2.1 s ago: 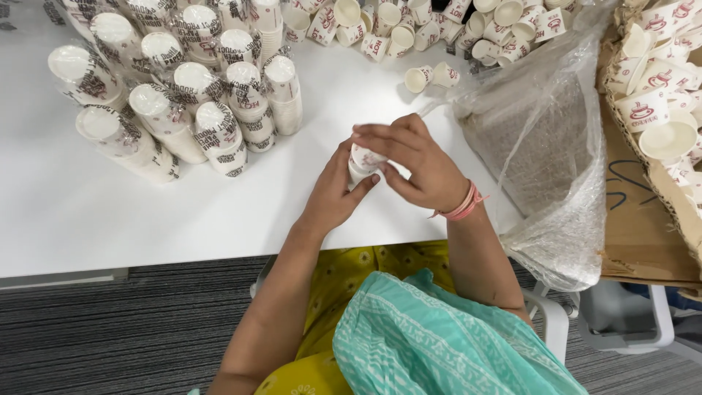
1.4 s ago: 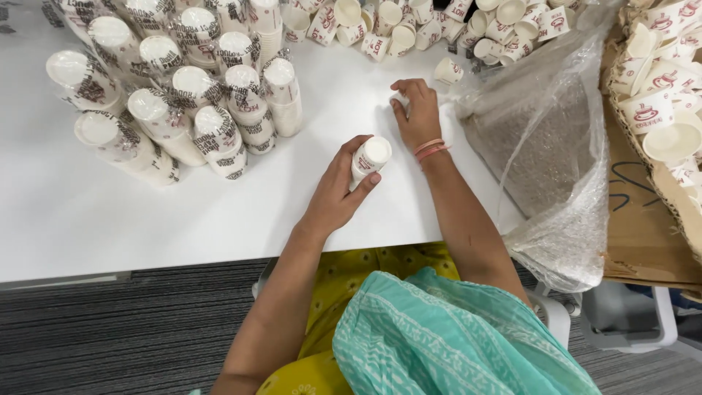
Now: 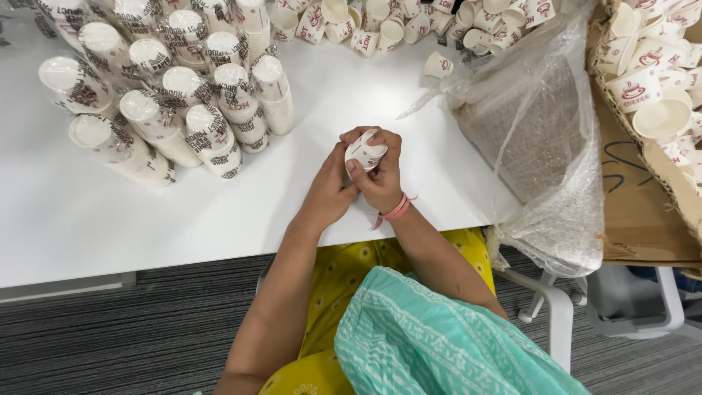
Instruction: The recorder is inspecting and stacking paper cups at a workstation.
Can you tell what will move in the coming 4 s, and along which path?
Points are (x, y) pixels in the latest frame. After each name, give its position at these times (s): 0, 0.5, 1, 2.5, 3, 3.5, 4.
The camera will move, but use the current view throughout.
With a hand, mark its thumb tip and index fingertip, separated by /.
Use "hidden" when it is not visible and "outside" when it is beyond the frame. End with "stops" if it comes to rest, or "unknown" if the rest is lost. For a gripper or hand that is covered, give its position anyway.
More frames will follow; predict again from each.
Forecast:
stack of paper cups: (359, 161) (360, 156) (360, 153) (369, 152) (366, 156) (373, 154) (344, 157)
white printed paper cup: (438, 66) (438, 66) (438, 66) (420, 112) (394, 137) hidden hidden
left hand: (361, 180)/(353, 139) (358, 183)/(356, 139) (358, 178)/(355, 144) (371, 180)/(356, 134) (371, 180)/(361, 131) (375, 183)/(358, 128) (302, 178)/(300, 154)
right hand: (350, 160)/(369, 141) (346, 163)/(373, 128) (345, 161)/(368, 126) (416, 130)/(424, 98) (398, 158)/(392, 117) (380, 168)/(402, 101) (324, 167)/(371, 138)

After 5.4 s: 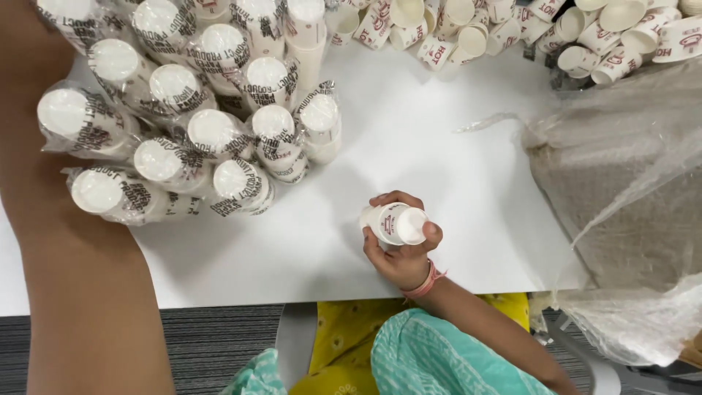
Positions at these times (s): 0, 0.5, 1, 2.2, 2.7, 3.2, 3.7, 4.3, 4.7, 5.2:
stack of paper cups: (393, 224) (373, 224) (386, 247) (465, 262) (475, 257) (528, 291) stops
clear printed plastic sleeve: hidden hidden hidden (464, 142) (486, 35) (529, 209) (683, 302) (625, 332) (571, 344) (529, 390)
clear printed plastic sleeve: hidden hidden hidden hidden (464, 132) (529, 196) stops
right hand: (367, 228)/(424, 221) (346, 216)/(389, 206) (355, 222)/(401, 209) (415, 230)/(483, 219) (414, 233)/(491, 220) (466, 268)/(567, 244) (644, 303)/outside (597, 339)/outside (560, 340)/(540, 265) (555, 312)/(559, 275)

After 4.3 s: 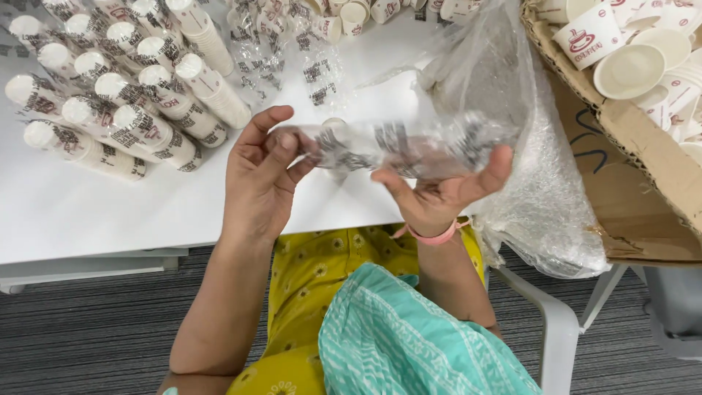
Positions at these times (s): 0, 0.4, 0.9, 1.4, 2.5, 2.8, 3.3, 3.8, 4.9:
clear printed plastic sleeve: (395, 148) (386, 183) (374, 235) (344, 214) (342, 206) (307, 171) (302, 168) (298, 162) (324, 158)
left hand: (290, 139)/(294, 113) (307, 150)/(303, 123) (332, 154)/(339, 137) (312, 131)/(319, 123) (328, 147)/(332, 141) (320, 160)/(326, 142) (314, 151)/(319, 142) (319, 154)/(322, 149) (312, 166)/(310, 147)
right hand: (388, 165)/(502, 144) (351, 164)/(340, 125) (368, 162)/(365, 135) (358, 146)/(365, 132) (354, 154)/(354, 151) (355, 156)/(352, 154) (356, 153)/(354, 149) (351, 158)/(346, 156) (353, 164)/(349, 150)

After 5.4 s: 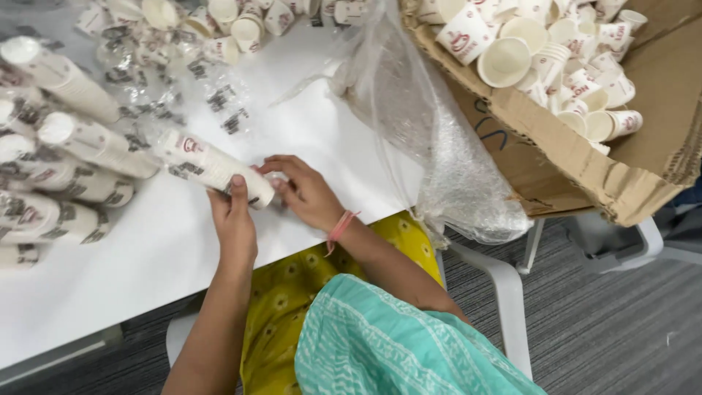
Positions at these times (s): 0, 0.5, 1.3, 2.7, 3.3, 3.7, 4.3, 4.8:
stack of paper cups: (214, 167) (244, 176) (220, 170) (201, 271) (208, 253) (221, 247) (221, 239) (247, 211)
clear printed plastic sleeve: (205, 163) (244, 163) (229, 158) (228, 259) (231, 231) (239, 237) (235, 231) (253, 206)
left hand: (240, 180)/(219, 164) (259, 184)/(279, 176) (250, 200)/(270, 203) (272, 228)/(226, 218) (279, 232)/(216, 214) (278, 230)/(230, 201) (266, 221)/(226, 194) (260, 223)/(224, 184)
right hand: (276, 185)/(265, 170) (277, 198)/(279, 175) (276, 190)/(271, 185) (228, 252)/(220, 245) (238, 262)/(228, 251) (237, 239)/(228, 216) (212, 250)/(213, 227) (257, 204)/(264, 179)

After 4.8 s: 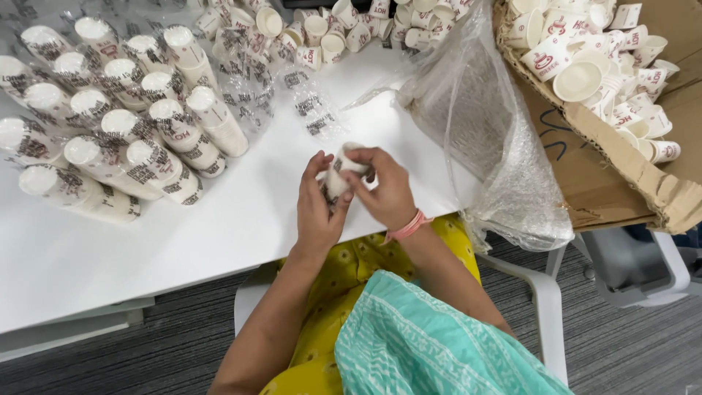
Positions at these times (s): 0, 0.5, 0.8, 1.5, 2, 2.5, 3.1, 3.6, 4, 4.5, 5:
stack of paper cups: (344, 173) (311, 175) (237, 152) (203, 155) (188, 150) (181, 150) (179, 155) stops
clear printed plastic sleeve: (342, 174) (312, 172) (237, 154) (204, 157) (190, 153) (182, 152) stops
clear printed plastic sleeve: (309, 106) (309, 106) (309, 106) (309, 106) (309, 106) (309, 106) (309, 106) (309, 106) (346, 94) (241, 100) (234, 103)
clear printed plastic sleeve: (248, 86) (248, 86) (248, 86) (248, 86) (248, 86) (248, 86) (248, 86) (248, 86) (248, 86) (229, 116) (221, 122)
stack of paper cups: (191, 58) (191, 58) (191, 58) (191, 58) (191, 58) (191, 58) (171, 85) (161, 90) stops
left hand: (347, 189)/(318, 155) (337, 183)/(293, 156) (309, 184)/(242, 187) (250, 181)/(232, 175) (244, 173)/(222, 169) (239, 175)/(220, 169) (243, 171)/(224, 163) (248, 172)/(230, 162) (263, 170)/(245, 156) (265, 164)/(242, 146) (265, 165)/(240, 153)
right hand: (345, 173)/(354, 154) (329, 195)/(325, 157) (257, 186)/(253, 158) (245, 172)/(237, 129) (230, 168)/(218, 130) (223, 137)/(235, 84) (217, 142)/(199, 93) (270, 138)/(242, 113) (344, 114)/(363, 86) (254, 144)/(254, 119) (253, 161)/(237, 132)

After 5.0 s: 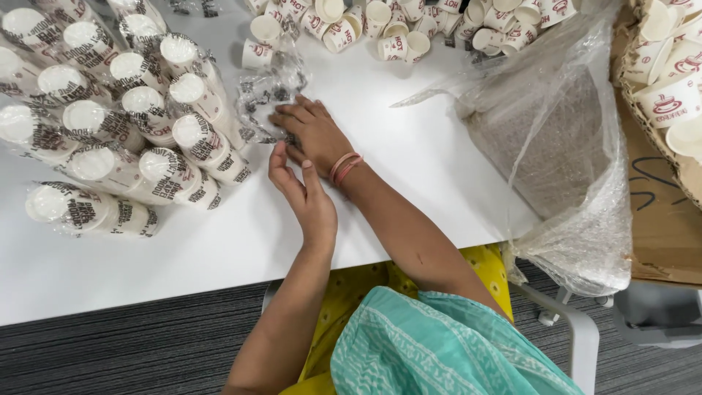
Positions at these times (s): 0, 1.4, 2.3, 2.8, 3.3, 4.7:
clear printed plastic sleeve: (280, 88) (454, 101) (463, 65) stops
clear printed plastic sleeve: (263, 110) (430, 115) hidden hidden (429, 105) (429, 105)
white printed paper cup: (392, 48) (392, 48) (392, 48) (373, 73) (357, 197) (357, 197)
white printed paper cup: hidden hidden hidden (369, 30) (382, 148) (310, 149)
white printed paper cup: hidden hidden hidden hidden (351, 163) (305, 154)
left hand: (306, 164)/(278, 145) (316, 166)/(290, 146) (320, 167)/(294, 145) (325, 166)/(297, 143) (335, 169)/(315, 146) (331, 158)/(298, 141)
right hand: (286, 150)/(271, 115) (423, 159)/(441, 125) (404, 68)/(421, 20) (357, 60)/(368, 11) (386, 167)/(386, 135) (364, 225)/(365, 187)

